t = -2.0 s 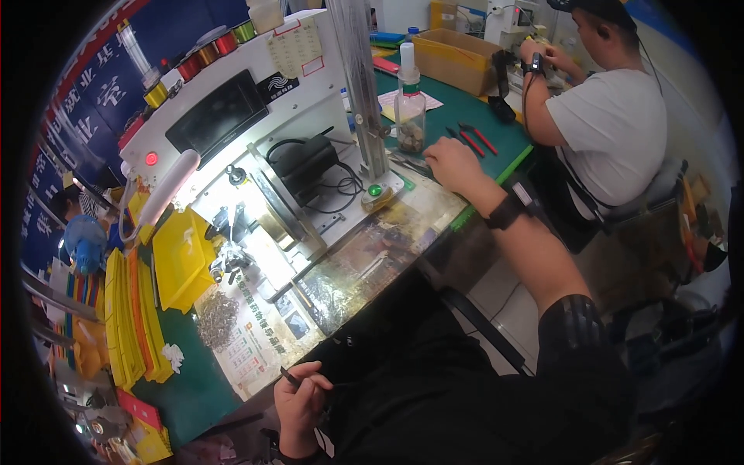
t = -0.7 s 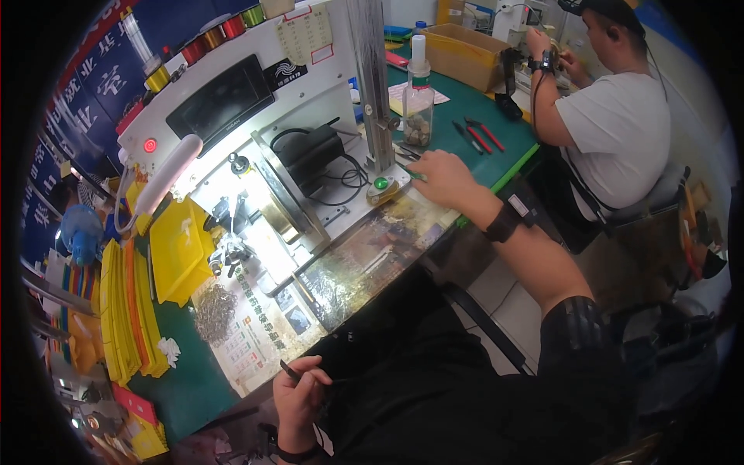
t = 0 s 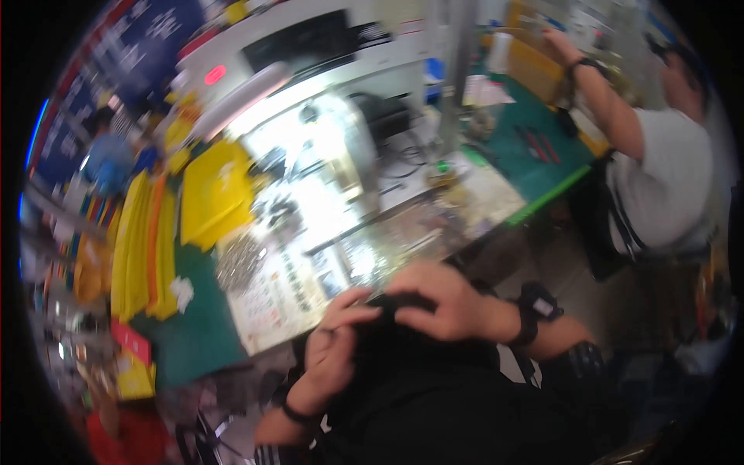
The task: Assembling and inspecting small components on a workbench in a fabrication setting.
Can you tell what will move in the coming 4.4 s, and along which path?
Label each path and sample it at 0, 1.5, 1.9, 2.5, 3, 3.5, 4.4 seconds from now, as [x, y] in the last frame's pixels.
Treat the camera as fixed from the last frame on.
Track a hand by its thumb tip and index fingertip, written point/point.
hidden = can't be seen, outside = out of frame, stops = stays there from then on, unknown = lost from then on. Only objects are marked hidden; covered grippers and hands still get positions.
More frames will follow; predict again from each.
metal tweezers: [378, 292] [408, 237] stops
black cable: hidden [403, 353] [403, 353] [403, 353] [402, 350] [405, 386] [395, 363]
left hand: [346, 328]/[374, 311] [301, 310]/[297, 296] [298, 323]/[295, 309] [309, 352]/[297, 357] [365, 370]/[363, 366] [349, 398]/[347, 394] [308, 389]/[298, 382]
right hand: [405, 306]/[399, 283] [433, 263]/[431, 244] [430, 258]/[429, 239] [439, 285]/[458, 274] [422, 315]/[430, 313] [427, 318]/[426, 308] [440, 334]/[431, 323]

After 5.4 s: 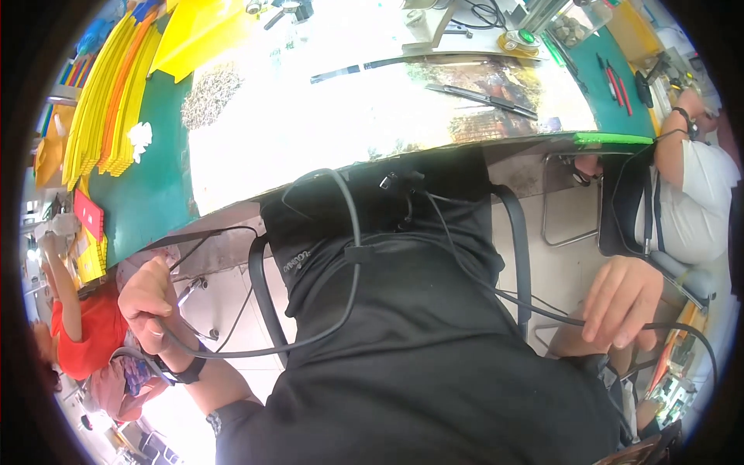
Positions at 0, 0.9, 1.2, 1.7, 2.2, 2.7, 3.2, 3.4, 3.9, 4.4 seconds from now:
black cable: [337, 328] [353, 253] stops
black zippered pouch: [393, 198] [393, 198] [401, 187] [388, 186] [370, 189] [385, 184] [398, 188] [403, 182] [399, 187] [393, 202]
left hand: [154, 334]/[165, 310] [371, 199]/[363, 192] [387, 205]/[380, 203] [386, 213]/[383, 195] [374, 192]/[371, 168] [367, 201]/[351, 182] [382, 189]/[369, 169] [363, 177]/[358, 160] [369, 203]/[356, 177] [342, 214]/[335, 189]
right hand: [645, 350]/[616, 346] [442, 139]/[442, 118] [434, 138]/[424, 122] [431, 139]/[423, 130] [416, 168]/[412, 165] [443, 153]/[439, 143] [418, 173]/[418, 155] [415, 174]/[419, 156] [422, 184]/[422, 161] [448, 191]/[440, 160]

